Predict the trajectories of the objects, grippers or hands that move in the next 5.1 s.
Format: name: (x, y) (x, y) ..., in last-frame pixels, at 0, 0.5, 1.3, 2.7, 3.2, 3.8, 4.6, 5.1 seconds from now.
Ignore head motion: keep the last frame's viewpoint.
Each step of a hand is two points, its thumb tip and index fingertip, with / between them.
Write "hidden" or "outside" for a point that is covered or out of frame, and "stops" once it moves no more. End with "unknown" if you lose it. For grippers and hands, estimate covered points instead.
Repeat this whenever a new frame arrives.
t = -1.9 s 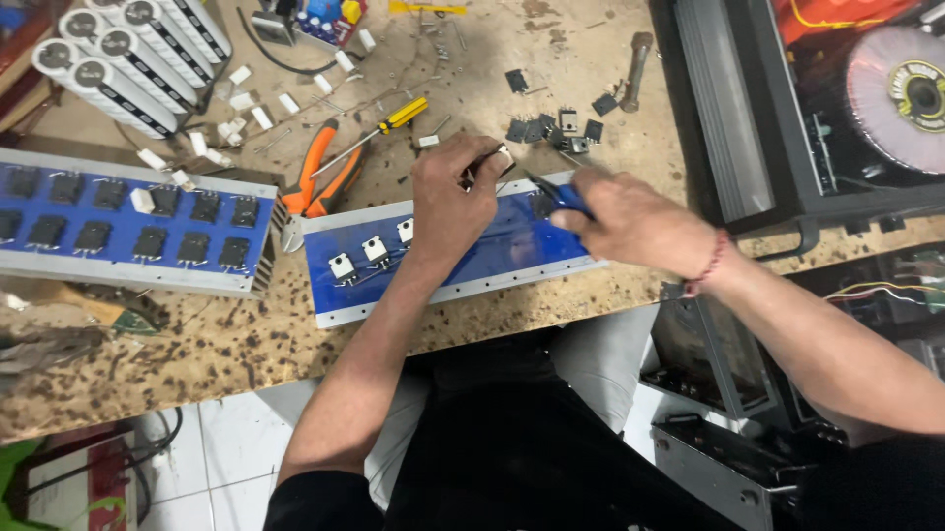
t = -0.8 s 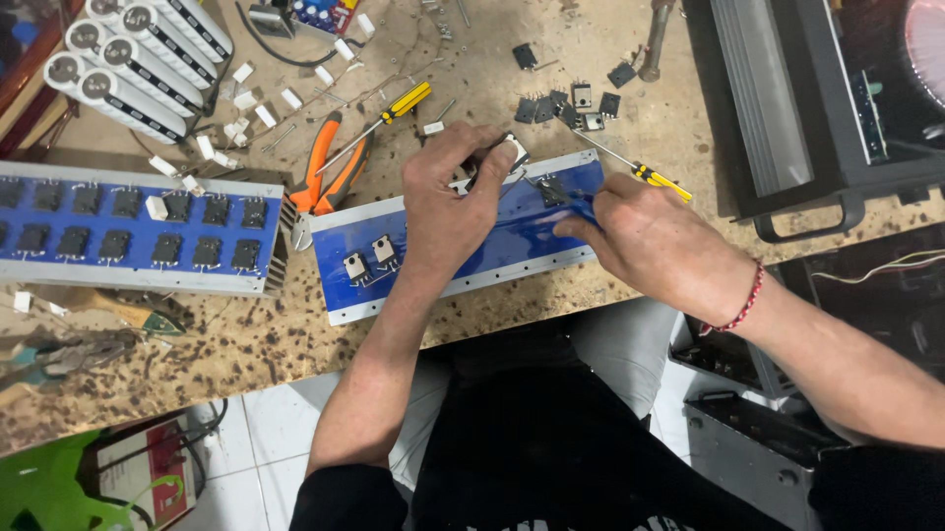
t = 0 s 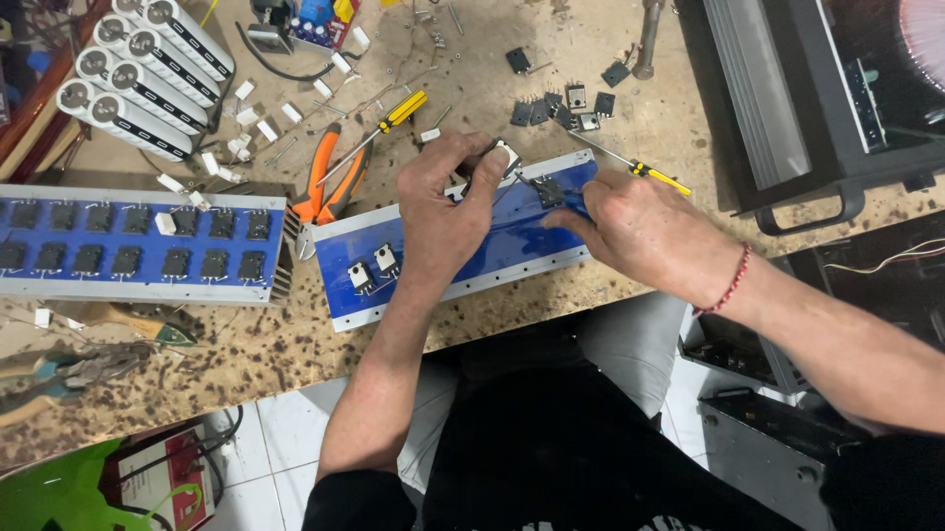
blue-handled cutters: (569, 199) (590, 173) (681, 191) (638, 229) (587, 258) (582, 242) (579, 217) (624, 174)
power transistor with metal back: (503, 156) (497, 143) (500, 126) stops
power transistor with metal back: hidden (485, 200) (485, 200) (485, 211) (479, 198) (504, 191) (514, 174) (579, 125)
power transistor with metal back: (359, 276) (359, 276) (359, 276) (359, 276) (351, 267) (375, 279) (363, 238) (432, 177)
power transistor with metal back: (385, 258) (385, 258) (385, 258) (385, 258) hidden hidden (396, 224) (465, 165)
left hand: (497, 145)/(499, 144) (489, 136)/(488, 122) (474, 119)/(493, 118) (464, 231)/(493, 200) (478, 208)/(485, 185) (500, 181)/(509, 166) (510, 162)/(528, 147) (576, 121)/(595, 107)
right hand: (550, 223)/(601, 223) (571, 198)/(618, 218) (652, 206)/(701, 245) (618, 238)/(644, 248) (578, 279)/(603, 296) (552, 256)/(584, 269) (556, 239)/(605, 246) (599, 186)/(645, 213)

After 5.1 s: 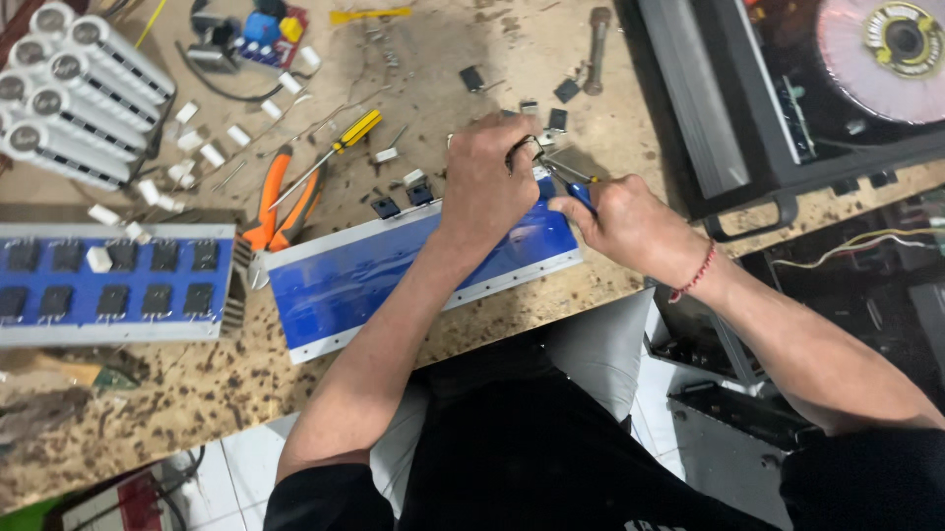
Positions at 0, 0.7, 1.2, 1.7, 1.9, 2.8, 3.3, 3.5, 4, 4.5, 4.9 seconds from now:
blue-handled cutters: (577, 192) (586, 179) (594, 170) (593, 169) (598, 165) (606, 158) (632, 170) (607, 170) (609, 167) (596, 176) (586, 166)
power transistor with metal back: (529, 148) (546, 120) (550, 125) (557, 116) (566, 115) (555, 103) (515, 100) stops
power transistor with metal back: (384, 207) (419, 219) (419, 220) (428, 204) (431, 201) hidden hidden hidden hidden hidden hidden
power transistor with metal back: (418, 192) hidden hidden (451, 182) (457, 178) hidden hidden hidden hidden hidden hidden
left hand: (527, 143)/(544, 130) (531, 119)/(547, 108) (540, 125)/(558, 107) (541, 118)/(564, 118) (548, 120)/(563, 114) (540, 91)/(553, 88) (488, 118)/(495, 106) (485, 165)/(491, 145) (519, 124)/(530, 122) (508, 153)/(522, 155) (514, 148)/(520, 160)
right hand: (554, 205)/(601, 228) (565, 203)/(628, 220) (576, 191)/(632, 216) (570, 178)/(606, 194) (574, 182)/(634, 207) (583, 175)/(617, 191) (607, 180)/(655, 220) (583, 200)/(627, 229) (576, 180)/(594, 225) (563, 186)/(580, 236) (561, 175)/(585, 222)

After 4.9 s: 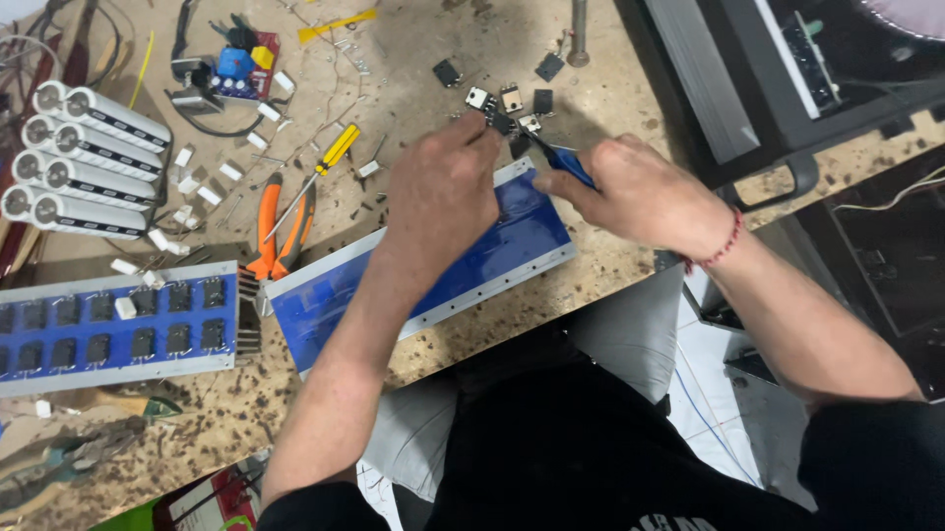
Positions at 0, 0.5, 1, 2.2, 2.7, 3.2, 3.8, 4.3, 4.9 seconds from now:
blue-handled cutters: (564, 159) (584, 136) (590, 136) (581, 143) (574, 139) (573, 137) (578, 137) (582, 131) (589, 58)
left hand: (480, 153)/(491, 164) (497, 117)/(519, 121) (507, 114)/(515, 122) (500, 112)/(509, 121) (495, 125)/(513, 125) (493, 120)/(508, 128) (498, 120)/(510, 129) (497, 114)/(501, 125) (532, 124)/(547, 120)
right hand: (537, 173)/(571, 219) (560, 149)/(576, 176) (560, 142)/(588, 155) (555, 150)/(578, 202) (543, 135)/(570, 190) (543, 139)/(572, 193) (545, 139)/(578, 173) (558, 133)/(569, 146) (552, 91)/(561, 107)

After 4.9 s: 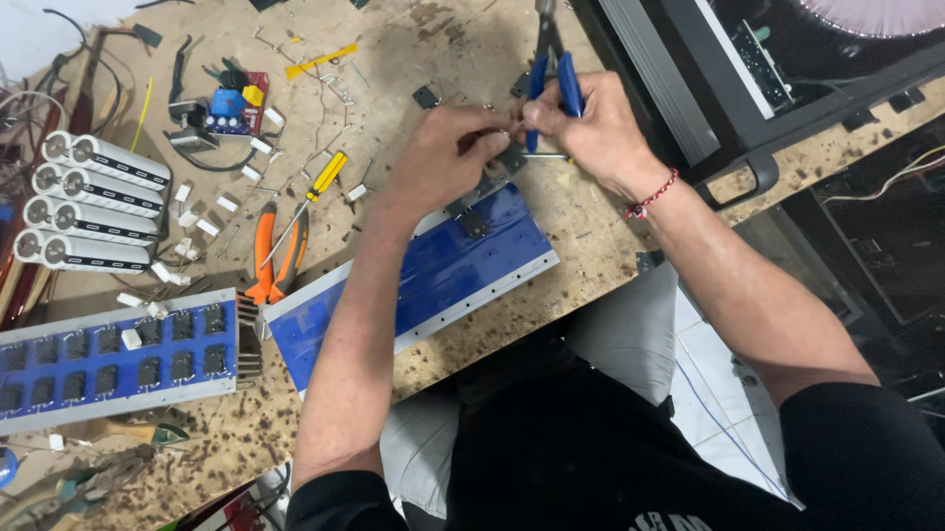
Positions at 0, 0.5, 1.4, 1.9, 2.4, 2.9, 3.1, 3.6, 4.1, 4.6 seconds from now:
blue-handled cutters: (552, 77) (578, 115) (550, 158) (546, 147) (549, 156) (543, 152) (543, 148) (550, 143) (553, 151) (550, 161)
left hand: (504, 141)/(518, 136) (457, 137)/(468, 147) (456, 139)/(471, 150) (462, 131)/(476, 135) (469, 123)/(479, 130) (470, 128)/(482, 137) (473, 122)/(486, 135) (471, 125)/(476, 134) (486, 125)/(485, 109) (502, 128)/(494, 121)
right hand: (520, 109)/(530, 123) (553, 118)/(554, 162) (526, 169)/(548, 210) (522, 152)/(529, 127) (525, 161)/(551, 200) (520, 142)/(549, 189) (516, 139)/(540, 186) (524, 141)/(525, 142) (527, 166)/(546, 202) (520, 166)/(544, 217)

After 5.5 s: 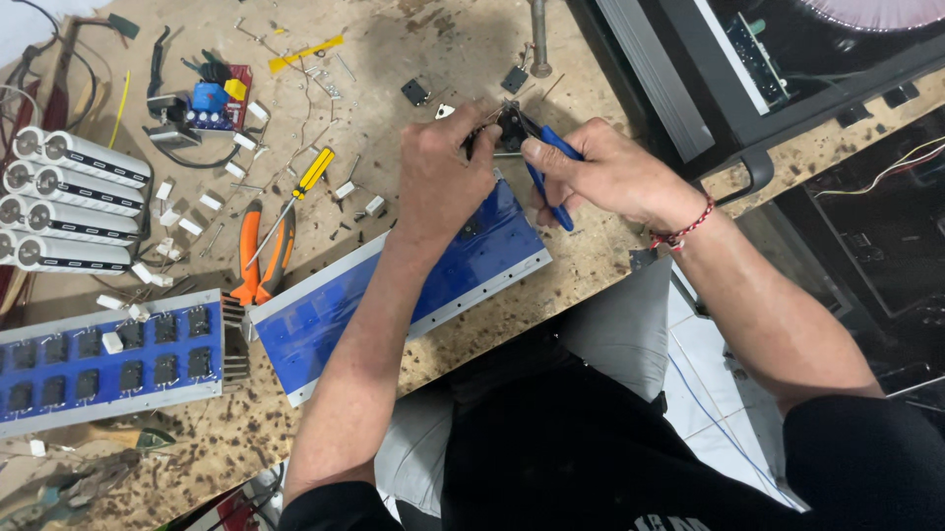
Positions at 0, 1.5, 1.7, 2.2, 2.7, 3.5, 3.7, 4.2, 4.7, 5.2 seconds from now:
blue-handled cutters: (543, 155) (633, 168) (655, 197) (610, 195) (549, 182) (550, 187) (557, 189) (565, 155) (574, 133) (574, 159)
left hand: (489, 128)/(497, 109) (526, 134)/(527, 127) (519, 149)/(552, 147) (537, 143)/(553, 140) (504, 138)/(507, 131) (497, 153)/(506, 142) (496, 147)/(508, 137) (509, 128)/(514, 120) (520, 102)/(536, 99) (518, 100)/(538, 97)
right hand: (521, 152)/(552, 204) (610, 165)/(607, 209) (632, 197)/(622, 228) (609, 179)/(602, 240) (549, 159)/(540, 228) (555, 160)/(540, 229) (558, 154)/(549, 225) (545, 143)/(568, 194) (555, 121)/(579, 175) (573, 115)/(568, 181)

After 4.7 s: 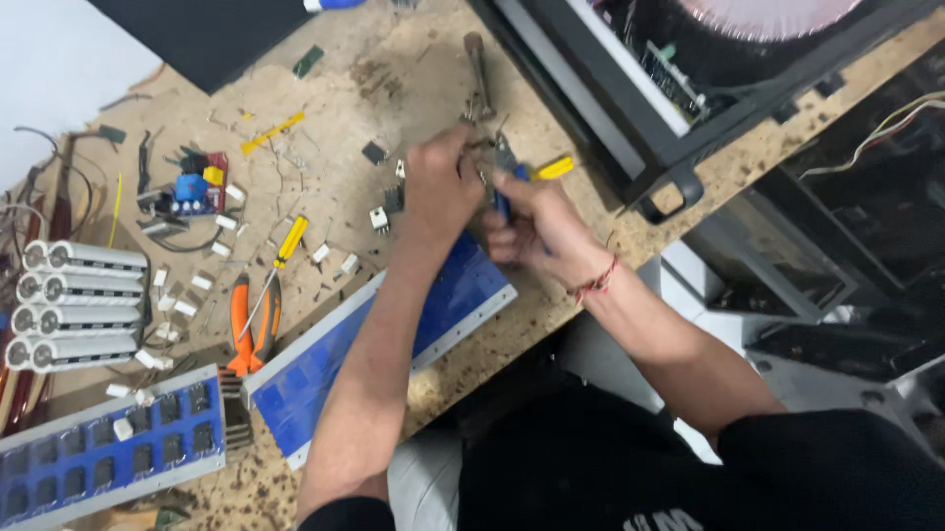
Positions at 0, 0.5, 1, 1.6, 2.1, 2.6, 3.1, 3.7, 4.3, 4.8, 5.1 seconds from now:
blue-handled cutters: (506, 180) (510, 203) (524, 186) (511, 191) (532, 148) (499, 179) (510, 202) (502, 238) (462, 310) (458, 307) (455, 301)
black power transistor: hidden hidden hidden (432, 271) (411, 271) (390, 272) (438, 245) (394, 272) (401, 262) stops
left hand: (462, 154)/(474, 150) (455, 156)/(472, 150) (460, 152)/(474, 148) (443, 138)/(453, 137) (452, 181)/(458, 171) (399, 242)/(415, 212) (438, 239)/(434, 232) (393, 269)/(389, 261) (401, 269)/(375, 258) (403, 269)/(385, 256) (405, 266)/(383, 252)
right hand: (488, 172)/(517, 217) (502, 165)/(509, 224) (509, 154)/(516, 185) (502, 160)/(498, 221) (489, 176)/(499, 185) (467, 205)/(463, 211) (456, 230)/(461, 234) (477, 272)/(491, 303) (458, 320)/(460, 367) (459, 317)/(461, 365) (452, 312)/(458, 362)

